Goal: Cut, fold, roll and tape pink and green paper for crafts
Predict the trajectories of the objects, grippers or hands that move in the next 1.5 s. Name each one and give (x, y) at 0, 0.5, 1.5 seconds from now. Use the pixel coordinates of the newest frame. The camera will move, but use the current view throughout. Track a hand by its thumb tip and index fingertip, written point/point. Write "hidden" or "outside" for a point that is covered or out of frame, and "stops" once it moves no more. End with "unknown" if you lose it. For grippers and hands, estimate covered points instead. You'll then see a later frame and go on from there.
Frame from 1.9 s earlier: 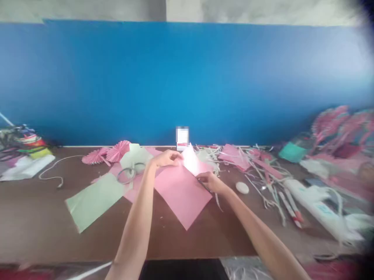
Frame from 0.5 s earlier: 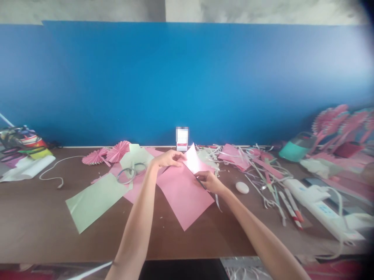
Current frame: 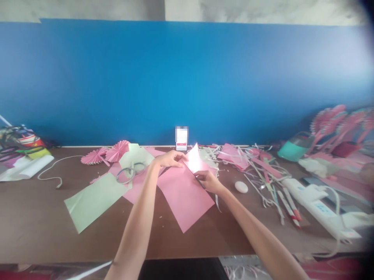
large pink paper sheet: (183, 196) (184, 198) (164, 191)
small pink paper piece: (198, 162) (198, 162) (184, 167)
black-handled scissors: (198, 178) (196, 176) (207, 165)
left hand: (184, 167)/(189, 161) (184, 169)/(190, 163) (160, 167)/(163, 159)
right hand: (193, 182)/(191, 180) (193, 183)/(191, 180) (205, 168)/(207, 161)

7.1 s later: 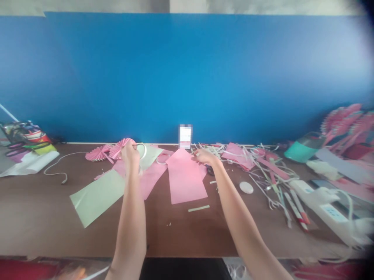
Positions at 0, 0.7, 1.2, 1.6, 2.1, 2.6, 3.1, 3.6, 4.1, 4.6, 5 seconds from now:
thin roll of white tape: (139, 151) (168, 155) (182, 151) (187, 150) (188, 144) (187, 143) (187, 143) (187, 144) (189, 144) (188, 145) (191, 148)
left hand: (136, 147)/(138, 145) (174, 145)/(173, 148) (118, 138)/(124, 136) (144, 146)/(142, 138) (187, 139)/(187, 142) (187, 142)/(187, 136) (189, 144)/(188, 139) (191, 142)/(189, 141) (190, 142)/(188, 145) (183, 136)/(184, 137) (177, 133)/(189, 139)
right hand: (191, 160)/(194, 155) (173, 152)/(175, 149) (187, 147)/(186, 151) (189, 145)/(190, 149) (189, 150)/(190, 150) (187, 151)/(187, 150) (191, 152)/(185, 148) (191, 152)/(189, 152) (190, 151)/(187, 152) (190, 153)/(186, 153) (189, 160)/(187, 158)

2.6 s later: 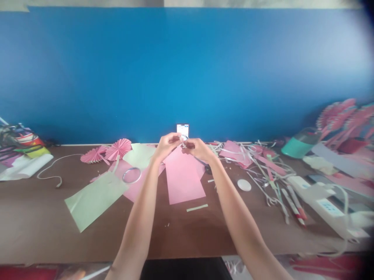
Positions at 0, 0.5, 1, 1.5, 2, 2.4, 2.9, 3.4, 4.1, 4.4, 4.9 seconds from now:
thin roll of white tape: (183, 142) (183, 143) (183, 144) (185, 143) (185, 145) (187, 148) (183, 147) (187, 155) (200, 155) (202, 155) (200, 160)
left hand: (183, 141)/(183, 136) (185, 143)/(185, 138) (187, 142)/(185, 140) (186, 141)/(184, 145) (179, 136)/(180, 136) (173, 133)/(186, 138) (168, 131)/(183, 138) (172, 135)/(185, 148) (192, 168)/(189, 158) (192, 171)/(186, 161) (179, 166)/(177, 158)
right hand: (183, 151)/(183, 150) (187, 152)/(182, 148) (188, 151)/(185, 152) (186, 150)/(184, 151) (186, 152)/(183, 153) (186, 160)/(184, 158) (189, 143)/(187, 147) (184, 144)/(185, 150) (194, 148)/(196, 149) (196, 147)/(197, 148) (188, 151)/(191, 154)

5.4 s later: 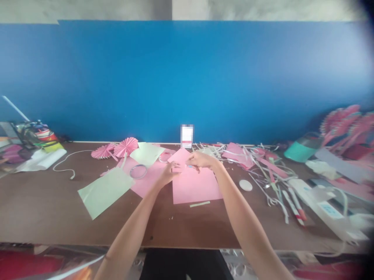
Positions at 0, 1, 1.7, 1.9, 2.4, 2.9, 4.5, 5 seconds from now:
large pink paper sheet: (196, 185) (197, 186) (197, 186) (197, 186) (197, 186) (197, 186) (198, 183) (188, 184)
thin roll of white tape: (193, 163) (204, 167) (219, 167) (219, 167) (218, 165) (221, 171) (220, 162) (208, 159)
left hand: (181, 173)/(181, 166) (178, 167)/(179, 170) (178, 169)/(176, 174) (177, 167)/(175, 172) (171, 165)/(172, 169) (177, 169)/(174, 174) (172, 167)/(170, 165) (199, 157)/(199, 160)
right hand: (184, 165)/(189, 168) (196, 166)/(197, 167) (210, 167)/(211, 167) (208, 164)/(209, 165) (207, 163)/(208, 165) (211, 169)/(213, 166) (214, 162)/(213, 162) (203, 158)/(202, 162)

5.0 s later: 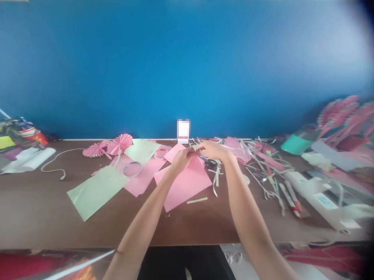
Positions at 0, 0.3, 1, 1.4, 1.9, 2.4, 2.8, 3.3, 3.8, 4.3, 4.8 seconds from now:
large pink paper sheet: (184, 181) (183, 179) (182, 172) (184, 166) (177, 166) (174, 164) (179, 167) (188, 157) (195, 147) (192, 155) (198, 133)
thin roll of white tape: (205, 155) (204, 153) (205, 147) (209, 143) (200, 143) (199, 151) (197, 159) stops
left hand: (195, 153)/(196, 156) (195, 151)/(194, 155) (185, 148)/(184, 151) (189, 140)/(190, 137) (184, 146)/(184, 129) (182, 146)/(183, 142) (186, 145)/(184, 146) (172, 144)/(172, 147) (164, 143)/(167, 142) (193, 137)/(194, 135) (198, 140)/(202, 135)
right hand: (200, 153)/(199, 157) (199, 151)/(197, 155) (199, 142)/(195, 143) (209, 141)/(198, 138) (200, 141)/(193, 136) unknown

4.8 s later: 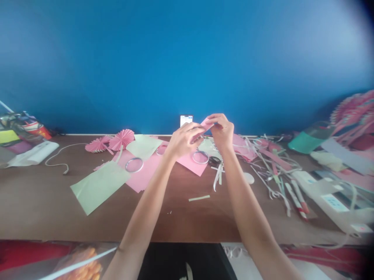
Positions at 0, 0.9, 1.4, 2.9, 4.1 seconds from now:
large pink paper sheet: (202, 129) (192, 157) (194, 155) (199, 149) (203, 140)
left hand: (202, 137)/(206, 131) (193, 126)/(190, 132) (187, 124)/(186, 128) (193, 132)/(197, 137) (193, 126)/(197, 134)
right hand: (210, 124)/(206, 125) (196, 130)/(197, 133) (194, 134)/(193, 137) (196, 128)/(194, 119) (196, 128)/(195, 118)

